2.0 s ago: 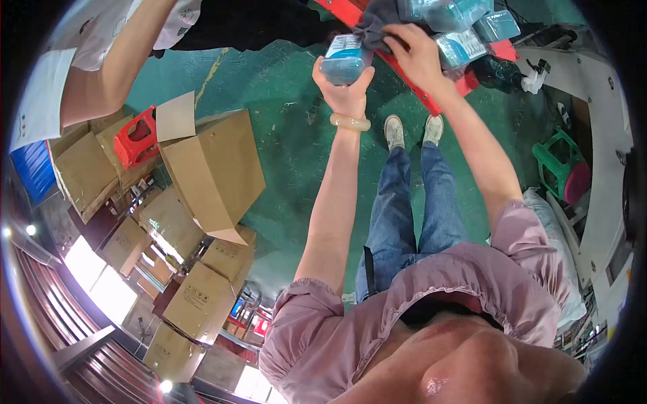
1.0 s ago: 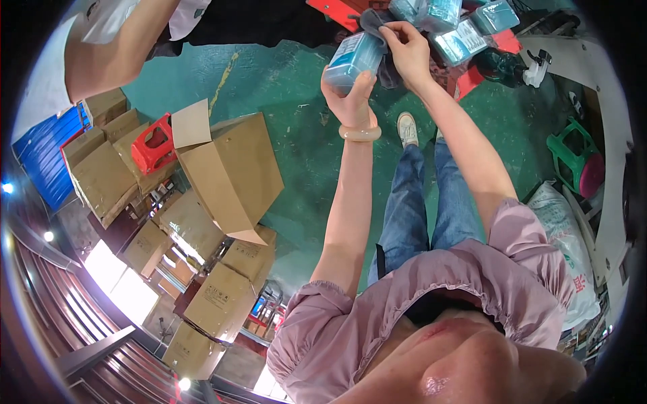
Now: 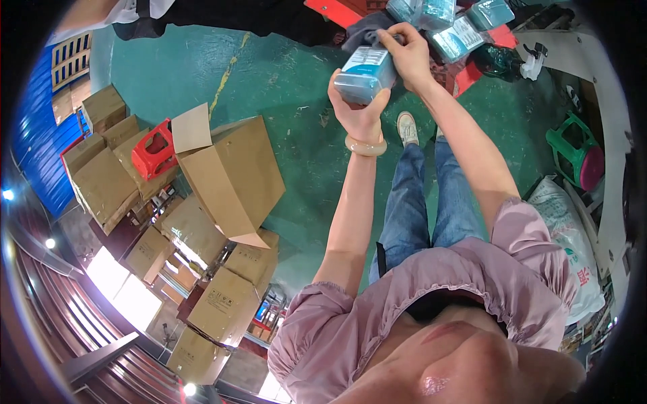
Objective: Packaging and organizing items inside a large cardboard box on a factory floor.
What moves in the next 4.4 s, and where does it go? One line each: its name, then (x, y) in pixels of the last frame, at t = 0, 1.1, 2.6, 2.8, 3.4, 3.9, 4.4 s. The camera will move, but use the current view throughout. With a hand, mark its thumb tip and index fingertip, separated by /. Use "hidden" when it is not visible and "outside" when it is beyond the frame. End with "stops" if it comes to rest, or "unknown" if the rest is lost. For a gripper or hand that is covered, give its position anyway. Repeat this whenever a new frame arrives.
clear plastic box with teal label: (365, 74) (380, 81) (394, 72) (395, 72) (393, 95) (392, 93) (391, 90)
dark gray cloth: (368, 32) (435, 77) (435, 77) (435, 77) (435, 77) (411, 67) (413, 56)
dark green spray bottle with white trigger: (500, 62) (500, 62) (441, 142) (442, 142) (509, 55) (500, 49) (500, 49)
left hand: (386, 91)/(338, 70) (393, 100)/(355, 81) (423, 102)/(369, 69) (425, 102)/(371, 68) (419, 120)/(370, 92) (416, 110)/(370, 89) (414, 105)/(374, 84)
right hand: (377, 39)/(381, 36) (479, 84)/(515, 82) (426, 119)/(426, 99) (427, 121)/(427, 99) (518, 47)/(535, 38) (424, 96)/(427, 88) (420, 77)/(420, 73)

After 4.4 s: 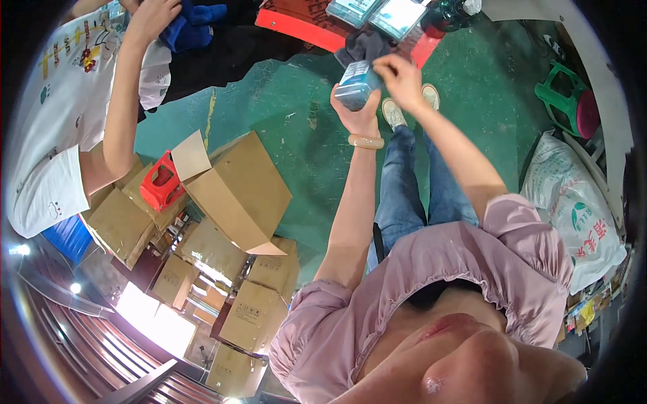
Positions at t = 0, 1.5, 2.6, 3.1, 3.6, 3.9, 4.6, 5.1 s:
clear plastic box with teal label: (357, 85) (273, 33) (278, 28) stops
clear plastic box with teal label: (353, 8) (353, 8) (335, 21) (335, 43) (374, 109) (375, 113) (368, 107) (356, 104)
dark gray cloth: (367, 47) (390, 80) stops
dark green spray bottle with white trigger: (448, 14) (448, 14) (448, 14) (463, 52) (454, 151) (447, 152) (439, 150) (475, 42)
left hand: (379, 94)/(339, 84) (296, 44)/(255, 45) (316, 23)/(346, 14) (351, 68)/(305, 32) (381, 113)/(345, 84) (379, 119)/(351, 94) (374, 118)/(346, 96) (368, 117)/(330, 102)
right hand: (380, 65)/(379, 62) (422, 66)/(427, 54) (437, 24)/outside (455, 38)/(465, 9) (439, 125)/(426, 96) (419, 121)/(418, 104) (411, 118)/(410, 102) (456, 30)/(466, 21)

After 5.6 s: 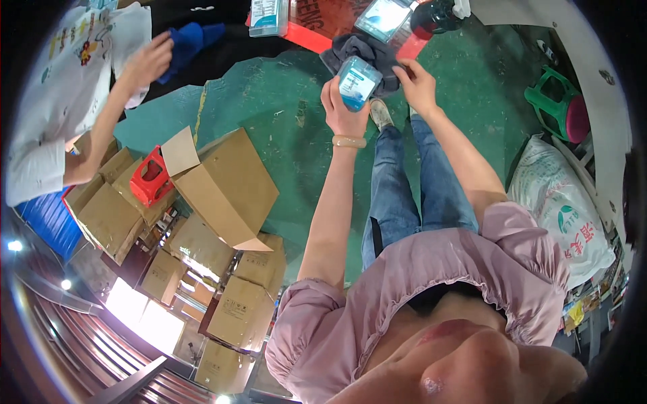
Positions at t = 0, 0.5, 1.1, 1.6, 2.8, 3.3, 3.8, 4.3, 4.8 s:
clear plastic box with teal label: (358, 83) (358, 85) (351, 85) (340, 91) (272, 44) stops
clear plastic box with teal label: (383, 18) (383, 18) (383, 18) (383, 18) (317, 54) (314, 63) (318, 80) (382, 100) (369, 97)
dark gray cloth: (366, 57) (358, 56) (359, 61) (359, 67) (374, 104) stops
left hand: (366, 102)/(336, 77) (361, 102)/(343, 75) (359, 104)/(336, 82) (355, 114)/(327, 84) (288, 66)/(332, 61) (296, 74)/(342, 69) (302, 89)/(349, 81) (381, 131)/(348, 107) (367, 114)/(352, 94)
right hand: (393, 69)/(400, 58) (385, 74)/(385, 70) (382, 80)/(383, 74) (369, 82)/(368, 77) (419, 89)/(420, 81) (426, 83)/(429, 75) (418, 100)/(425, 88) (408, 84)/(395, 83) (431, 50)/(456, 44)

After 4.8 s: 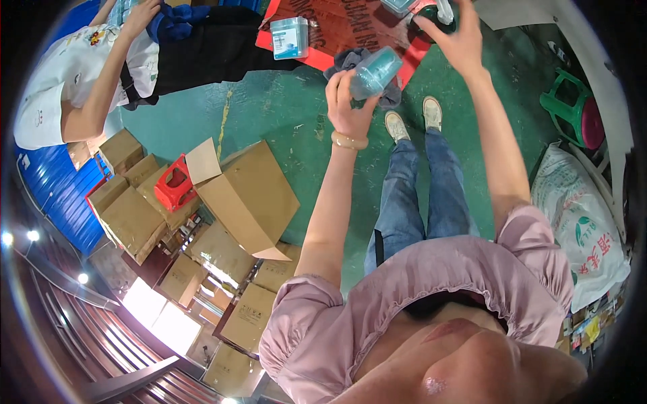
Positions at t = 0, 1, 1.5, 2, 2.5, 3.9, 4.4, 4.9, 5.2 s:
clear plastic box with teal label: (375, 73) (364, 19) (369, 48) (342, 85) (343, 100) (331, 73) (347, 45) (360, 70) (360, 74)
dark gray cloth: (356, 67) (356, 67) (356, 67) (356, 67) (356, 85) (350, 57) (383, 60) stops
dark green spray bottle with white trigger: (435, 19) (419, 68) (425, 95) (431, 25) (411, 25) (411, 25) outside (413, 119) (410, 124)
left hand: (379, 95)/(356, 71) (370, 42)/(347, 17) (375, 67)/(354, 43) (346, 102)/(326, 83) (350, 114)/(333, 97) (339, 91)/(320, 71) (358, 67)/(333, 45) (366, 89)/(346, 68) (368, 92)/(349, 71)
right hand: (434, 10)/(461, 1) (390, 37)/(388, 28) (393, 68)/(394, 58) (415, 13)/outside (375, 91)/(376, 84) (368, 72)/(366, 67) outside (382, 95)/(383, 84) (382, 98)/(383, 91)

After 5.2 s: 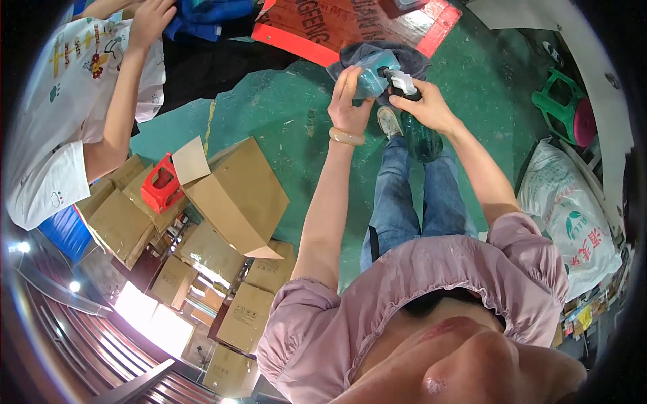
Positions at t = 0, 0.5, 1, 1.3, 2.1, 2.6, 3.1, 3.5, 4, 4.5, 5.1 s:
clear plastic box with teal label: (374, 74) (380, 72) (367, 69) (368, 66) (368, 66) (360, 57) (291, 15) stops
clear plastic box with teal label: outside outside outside outside outside outside outside outside outside (390, 13) (366, 51)
dark gray cloth: (392, 59) (392, 59) (392, 59) (392, 67) (375, 45) (396, 57) (403, 53) stops
dark green spray bottle with white trigger: (421, 129) (432, 131) (437, 11) (437, 11) (437, 11) (437, 11) (437, 11) (436, 5) (459, 78) (436, 83) outside
left hand: (377, 92)/(359, 69) (382, 91)/(363, 68) (371, 89)/(355, 66) (371, 84)/(356, 60) (370, 80)/(362, 51) (363, 78)/(341, 52) (322, 19)/outside outside (384, 8)/outside (394, 35)/(388, 5) (366, 71)/(351, 40)
right hand: (393, 101)/(393, 92) (408, 104)/(408, 92) (433, 11)/outside (402, 75)/(408, 65) (382, 48)/(380, 45) (403, 53)/(401, 48) (436, 63)/(439, 53) outside (459, 54)/(462, 34) (415, 60)/(419, 44) (446, 3)/outside

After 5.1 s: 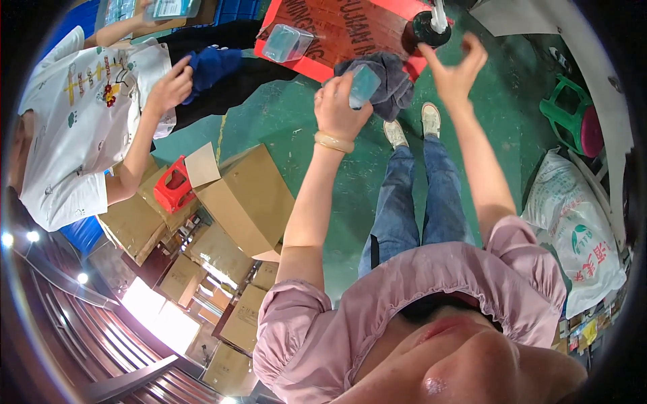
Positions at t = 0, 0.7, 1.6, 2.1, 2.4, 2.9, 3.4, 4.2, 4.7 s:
clear plastic box with teal label: (362, 85) (352, 57) (329, 79) (295, 75) (285, 70) (268, 23) (256, 18) hidden hidden
dark gray cloth: (388, 84) (353, 41) (381, 68) (373, 80) (373, 80) (373, 80) (373, 80) (373, 80) hidden
left hand: (363, 101)/(349, 74) (358, 78)/(343, 51) (312, 98)/(311, 87) (278, 101)/(306, 87) (270, 91)/(281, 81) (282, 29)/(261, 43) (374, 109)/(352, 98) (348, 141)/(341, 130) (490, 221)/(497, 212)
right hand: (437, 36)/(466, 30) (369, 47)/(367, 43) (416, 66)/(428, 50) (441, 104)/(449, 92) (450, 116)/(453, 108) (445, 120)/(445, 114) (448, 145)/(449, 142) (472, 265)/(474, 261) (494, 321)/(495, 319)

